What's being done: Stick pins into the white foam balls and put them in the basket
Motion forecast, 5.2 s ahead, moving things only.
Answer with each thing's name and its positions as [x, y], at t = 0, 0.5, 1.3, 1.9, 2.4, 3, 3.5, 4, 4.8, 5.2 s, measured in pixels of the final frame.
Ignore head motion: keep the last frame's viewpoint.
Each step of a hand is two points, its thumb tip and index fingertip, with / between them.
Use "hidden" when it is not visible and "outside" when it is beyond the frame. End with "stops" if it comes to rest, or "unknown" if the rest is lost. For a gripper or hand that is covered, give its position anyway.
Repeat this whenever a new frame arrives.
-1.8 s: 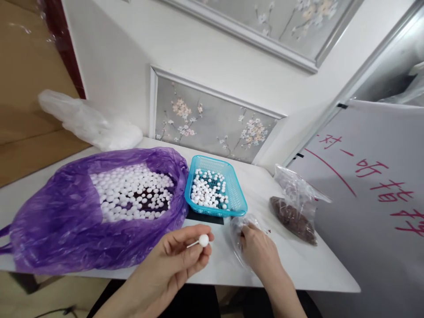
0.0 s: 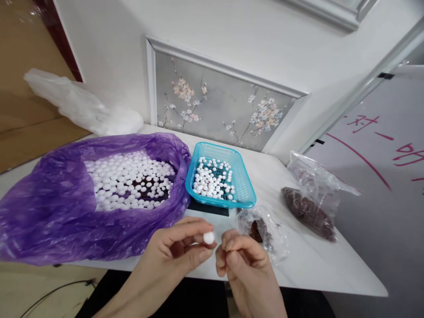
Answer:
white foam ball: [209, 237] [207, 241] [208, 242] [206, 244] [205, 218] [195, 225] [192, 235] [193, 233] [195, 237] [185, 232]
small brown pin: [223, 250] [218, 250] [213, 250] [209, 252] hidden hidden hidden hidden hidden hidden
left hand: [214, 250]/[215, 233] [213, 252]/[210, 239] [209, 243]/[211, 239] [207, 246]/[210, 242] [204, 220]/[202, 216] [194, 226]/[193, 221] [194, 235]/[193, 231] [196, 235]/[195, 231] [196, 237]/[195, 233] [185, 233]/[185, 229]
right hand: [230, 254]/[232, 251] [224, 247]/[223, 247] [218, 253]/[217, 256] [216, 253]/[215, 255] [213, 229]/[212, 230] outside [159, 302]/[159, 286] outside outside/[160, 311] [216, 299]/[213, 303]

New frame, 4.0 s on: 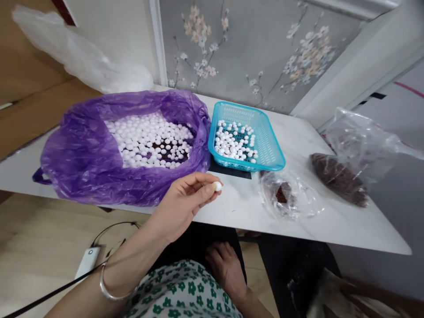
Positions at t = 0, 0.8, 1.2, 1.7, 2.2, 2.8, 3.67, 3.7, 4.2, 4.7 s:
white foam ball: [217, 186] [220, 190] [209, 184] [228, 189] [229, 189] [223, 187] [225, 192] [225, 192] [226, 197] [224, 200]
small brown pin: hidden hidden hidden hidden [246, 215] [239, 195] [229, 199] [228, 200] [228, 197] [229, 195]
left hand: [221, 188]/[220, 185] [222, 189]/[220, 186] [210, 186]/[209, 182] [228, 189]/[227, 187] [231, 188]/[229, 188] [226, 188]/[224, 186] [228, 191]/[229, 191] [228, 191]/[229, 192] [228, 197]/[231, 198] [227, 198]/[231, 200]
right hand: [209, 257]/[205, 252] [184, 255]/[186, 245] [232, 240]/[229, 243] [264, 250]/[263, 253] [252, 216]/[253, 213] [242, 195]/[241, 200] [230, 197]/[236, 201] [229, 198]/[235, 201] [225, 200]/[232, 201] [224, 201]/[232, 202]

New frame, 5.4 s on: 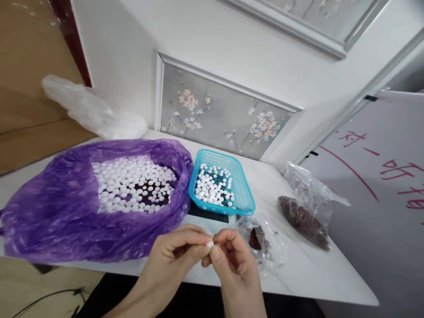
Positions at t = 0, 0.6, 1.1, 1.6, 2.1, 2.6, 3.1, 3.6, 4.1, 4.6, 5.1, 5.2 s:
white foam ball: hidden hidden hidden hidden hidden [230, 244] [239, 248] [230, 251] [232, 254] [230, 253] [232, 259] [231, 258]
small brown pin: hidden hidden hidden hidden hidden hidden [264, 249] [238, 255] [238, 256] [234, 254] stops
left hand: [212, 247]/[216, 252] [195, 181]/[203, 176] [153, 198]/[160, 197] [159, 199]/[165, 202] [167, 187]/[167, 188] [236, 243]/[234, 242] [246, 257]/[243, 248] [237, 260]/[234, 251] [236, 262]/[235, 255] [235, 260]/[234, 256] [240, 264]/[240, 259] [239, 265]/[239, 258]
right hand: [215, 241]/[215, 244] [254, 239]/[247, 245] [254, 239]/[249, 249] [266, 234]/[255, 234] [269, 230]/[265, 240] [265, 230]/[261, 236] [268, 244]/[261, 256] [248, 255]/[240, 269] [248, 257]/[240, 270] [243, 253]/[235, 265] stops

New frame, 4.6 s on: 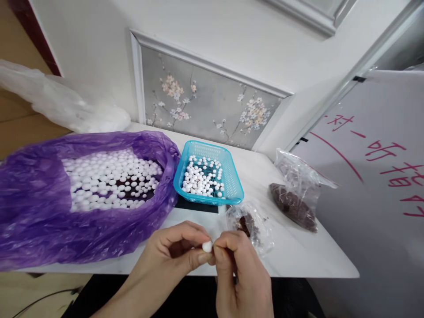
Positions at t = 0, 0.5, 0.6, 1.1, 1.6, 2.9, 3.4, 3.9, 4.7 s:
white foam ball: [207, 246] [210, 252] [208, 252] [208, 256] [202, 234] [196, 170] hidden hidden hidden
small brown pin: [213, 247] [214, 246] [214, 245] [213, 249] [205, 228] hidden hidden hidden hidden
white foam ball: hidden hidden hidden hidden hidden hidden hidden [160, 211] [188, 240]
small brown pin: hidden hidden hidden hidden hidden hidden hidden [230, 242] [193, 247]
left hand: [213, 253]/[211, 249] [217, 257]/[215, 252] [215, 258]/[214, 252] [216, 260]/[215, 258] [207, 234]/[205, 228] [204, 176]/[202, 163] [117, 200]/[118, 201] [161, 210]/[161, 207] [188, 238]/[191, 237]
right hand: [222, 246]/[214, 258] [220, 247]/[216, 255] [218, 246]/[215, 255] [217, 245]/[215, 257] [249, 235]/[242, 238] [248, 229]/[241, 235] unknown

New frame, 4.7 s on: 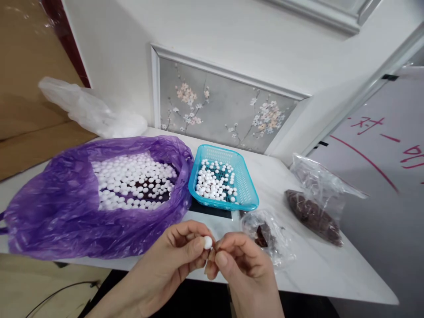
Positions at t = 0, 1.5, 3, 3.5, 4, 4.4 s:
white foam ball: hidden hidden hidden hidden [147, 187] [176, 218]
left hand: [208, 240]/[211, 240] [212, 248]/[216, 251] [185, 171]/[190, 166] [139, 187]/[139, 179] [146, 183]/[153, 187] [176, 217]/[178, 206]

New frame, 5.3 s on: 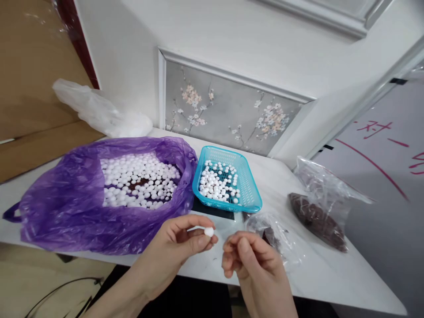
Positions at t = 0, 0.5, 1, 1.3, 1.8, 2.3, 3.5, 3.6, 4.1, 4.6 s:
white foam ball: [209, 232] [211, 239] [208, 237] [208, 240] [208, 240] [209, 242] [212, 249] [211, 249] [212, 250] [212, 239]
small brown pin: hidden [230, 245] [220, 246] [233, 243] [225, 246] [214, 251] [216, 243] [216, 243] [218, 245] [217, 235]
left hand: [214, 238]/[212, 228] [215, 244]/[216, 236] [213, 240]/[214, 233] [212, 245]/[212, 236] [211, 249]/[213, 236] [210, 244]/[213, 237] [215, 253]/[217, 250] [216, 253]/[217, 249] [217, 252]/[218, 250] [216, 239]/[218, 240]
right hand: [239, 238]/[231, 243] [235, 241]/[231, 245] [229, 248]/[227, 243] [237, 243]/[233, 245] [231, 246]/[229, 242] [217, 255]/[218, 257] [219, 256]/[222, 252] [219, 255]/[222, 251] [214, 250]/[221, 250] [223, 236]/[220, 240]

